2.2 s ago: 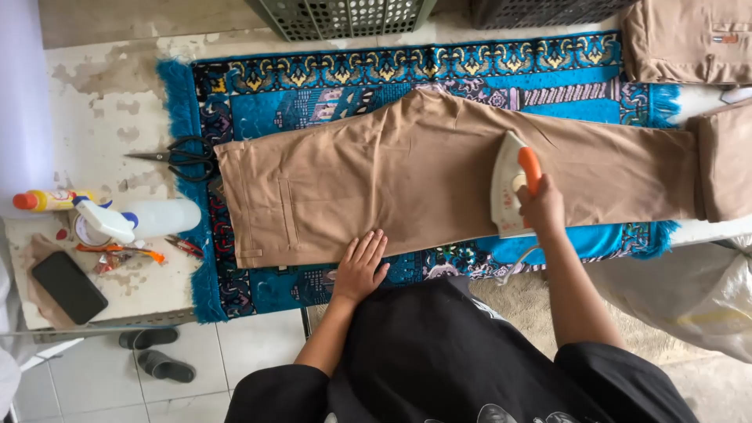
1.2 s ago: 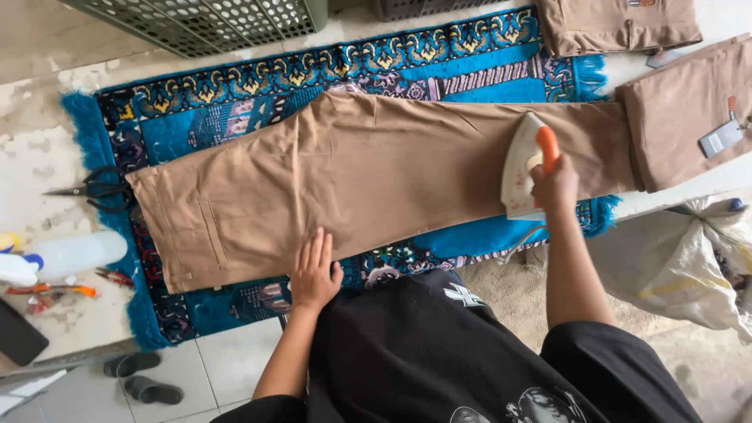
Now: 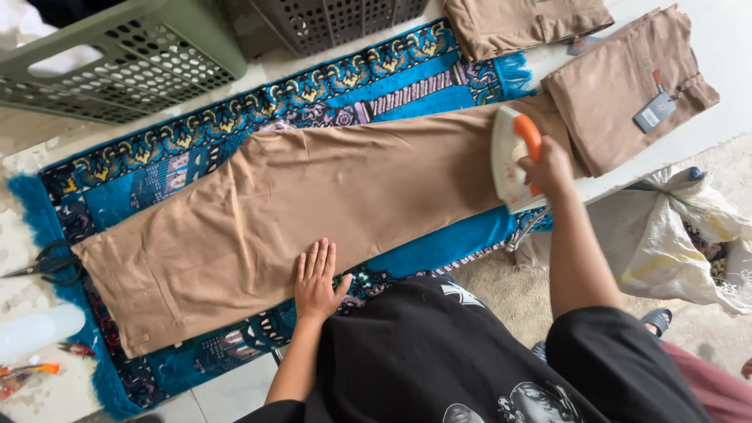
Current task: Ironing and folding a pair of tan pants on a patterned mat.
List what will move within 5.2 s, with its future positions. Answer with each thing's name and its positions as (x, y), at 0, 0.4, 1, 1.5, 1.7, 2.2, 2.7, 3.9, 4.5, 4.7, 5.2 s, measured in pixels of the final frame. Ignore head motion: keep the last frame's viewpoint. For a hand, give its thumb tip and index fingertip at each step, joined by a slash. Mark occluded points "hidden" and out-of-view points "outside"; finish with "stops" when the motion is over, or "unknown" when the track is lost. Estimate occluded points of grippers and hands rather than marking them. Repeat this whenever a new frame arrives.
white and orange iron: (516, 155) (480, 168) (477, 190) (444, 152) (445, 196) (454, 198) (454, 198) (449, 193) (446, 203) (445, 176) (421, 205)
tan pants: (323, 206) (325, 207) (334, 202) (330, 201) (330, 199) (337, 204) (341, 187) (335, 200) (327, 204) (324, 203) (320, 205)
left hand: (351, 275)/(333, 243) (352, 276)/(334, 244) (340, 243)/(325, 221) (331, 227)/(314, 201) (332, 228)/(315, 203) (350, 140)/(336, 119) (358, 127)/(357, 114) (394, 248)/(388, 218) (384, 260)/(376, 230) (369, 275)/(364, 247) (357, 278)/(349, 250)
right hand: (521, 162)/(531, 152) (488, 174)/(501, 164) (490, 202)/(477, 175) (452, 159)/(447, 137) (459, 210)/(444, 195) (464, 127)/(465, 107) (469, 121)/(472, 120) (459, 196)/(448, 192) (455, 212)/(445, 207) (457, 174)/(448, 171) (433, 208)/(422, 209)

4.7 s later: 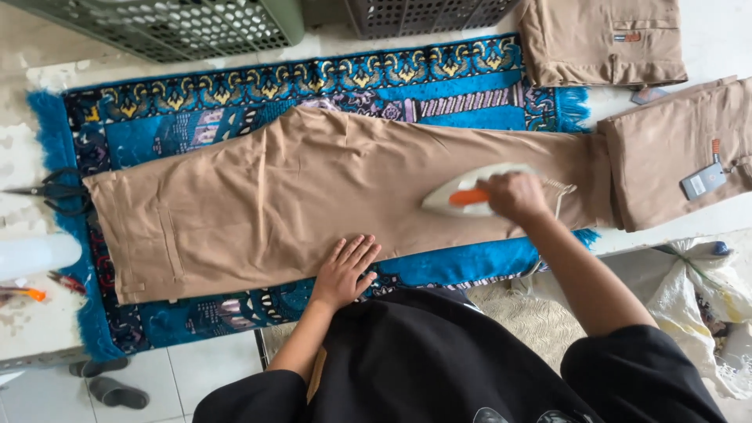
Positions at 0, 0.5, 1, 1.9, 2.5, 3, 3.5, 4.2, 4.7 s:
white and orange iron: (477, 193) (446, 216) (432, 218) (406, 215) (404, 213) (403, 200) (410, 162) (487, 195) (476, 189)
tan pants: (349, 192) (345, 193) (337, 191) (338, 194) (327, 194) stops
left hand: (378, 275)/(380, 245) (366, 275)/(365, 245) (354, 269)/(340, 234) (330, 275)/(320, 245) stops
right hand: (490, 193)/(481, 188) (458, 222)/(446, 220) (447, 226)/(434, 220) (412, 220)/(411, 211) (414, 213)/(405, 207) (409, 203)/(411, 194) (416, 166)/(418, 148) (505, 196)/(500, 186) (488, 195)/(481, 177)

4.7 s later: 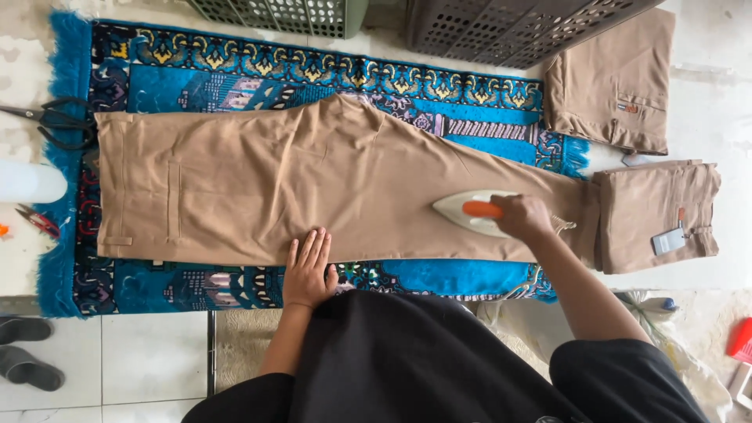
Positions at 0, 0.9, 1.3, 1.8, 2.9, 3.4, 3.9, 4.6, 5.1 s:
white and orange iron: (482, 211) (481, 183) (478, 194) (496, 191) (466, 170) (462, 165) (486, 180) (502, 199) (498, 226)
right hand: (493, 219)/(490, 201) (494, 183)/(500, 173) (491, 198)/(497, 185) (502, 194)/(515, 180) (477, 171)/(487, 159) (474, 168)/(483, 156) (498, 182)/(508, 172) (520, 202)/(525, 192) (515, 235)/(516, 224)

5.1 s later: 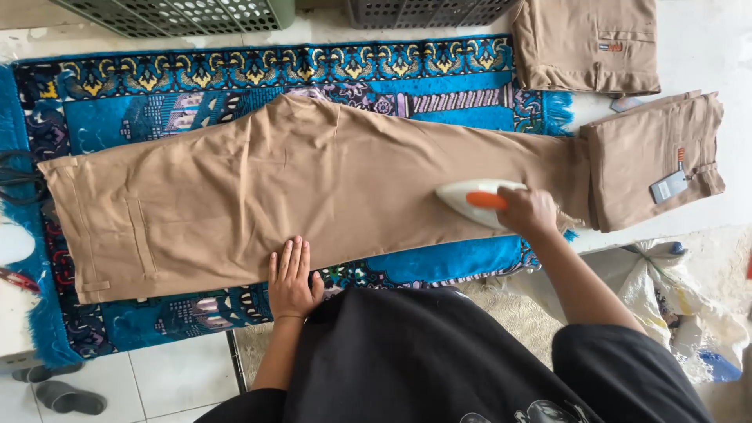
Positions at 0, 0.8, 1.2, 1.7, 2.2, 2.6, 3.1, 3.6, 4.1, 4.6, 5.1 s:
white and orange iron: (483, 202) (458, 220) (519, 208) (405, 233) (478, 210) (398, 231) (513, 207) (514, 170) (529, 209) (534, 208) (517, 210)
tan pants: (315, 192) (331, 188) (337, 186) (339, 182) (332, 183) (324, 187) (334, 195) (344, 190) (345, 187) (339, 195) (342, 193)
left hand: (316, 273)/(307, 242) (309, 271)/(308, 271) (308, 279)/(296, 260) (228, 262)/(226, 275) (197, 274)/(181, 285) (196, 273)/(179, 277) (249, 276)/(202, 277) (424, 251)/(406, 226) (422, 253)/(396, 227) (419, 262)/(395, 235) (419, 260)/(395, 235)
right hand: (501, 209)/(501, 197) (463, 224)/(453, 219) (531, 217)/(524, 199) (411, 240)/(409, 236) (500, 214)/(487, 196) (406, 237)/(398, 227) (524, 204)/(520, 188) (521, 168)/(522, 149) (530, 203)/(528, 197) (530, 209)/(527, 200) (517, 209)/(507, 197)

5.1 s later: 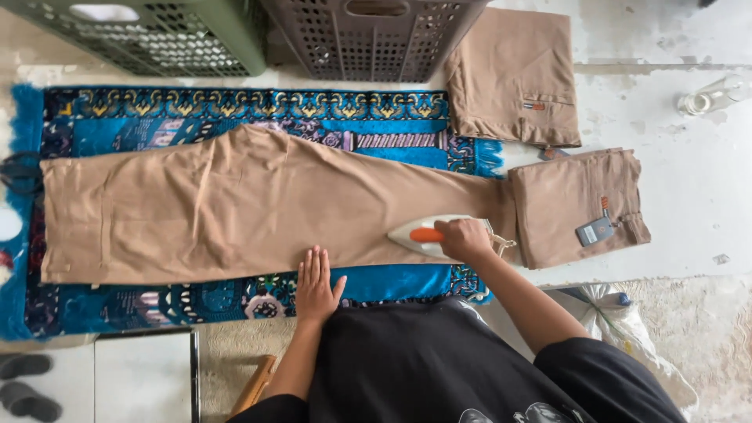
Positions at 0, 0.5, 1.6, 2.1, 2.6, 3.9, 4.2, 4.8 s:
white and orange iron: (434, 236) (422, 220) (442, 292) (231, 248) (247, 254) (264, 246) stops
tan pants: (276, 206) (280, 204) (272, 211) (272, 211) (272, 211) (323, 185) (337, 174) (336, 171)
orange plastic chair: (255, 385) (255, 385) (255, 385) outside outside hidden hidden hidden
left hand: (347, 276)/(325, 250) (346, 275)/(320, 249) (296, 313)/(275, 291) (249, 363)/(237, 357) (254, 383)/(252, 378) (445, 182)/(446, 165) (440, 189)/(440, 185) (449, 180)/(445, 180)
right hand: (444, 239)/(436, 227) (436, 220)/(430, 207) (442, 291)/(457, 281) (260, 270)/(262, 255) (265, 281)/(270, 270) (508, 191)/(518, 177) (517, 210)/(517, 200) (503, 194)/(501, 186)

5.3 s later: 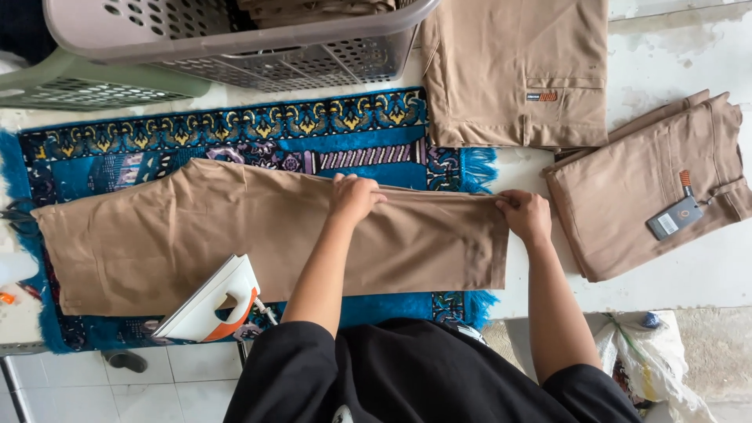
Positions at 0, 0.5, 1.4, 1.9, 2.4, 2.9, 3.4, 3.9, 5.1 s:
tan pants: (268, 235) (267, 233) (290, 237) (260, 232) (254, 235) (251, 233) (258, 243) (257, 246) (251, 237)
left hand: (384, 197)/(377, 196) (375, 195)/(353, 194) (303, 178)/(285, 176) (418, 239)/(411, 208) (408, 238)/(393, 210) (428, 219)/(429, 190) (431, 246)/(435, 216) (397, 262)/(386, 234) (308, 188)/(289, 170)
right hand: (498, 202)/(503, 195) (464, 209)/(464, 179) (464, 209)/(464, 179) (459, 224)/(461, 195) (472, 219)/(470, 190) (468, 219)/(476, 187) (472, 235)/(489, 207) (458, 254)/(480, 223) (453, 222)/(468, 189)

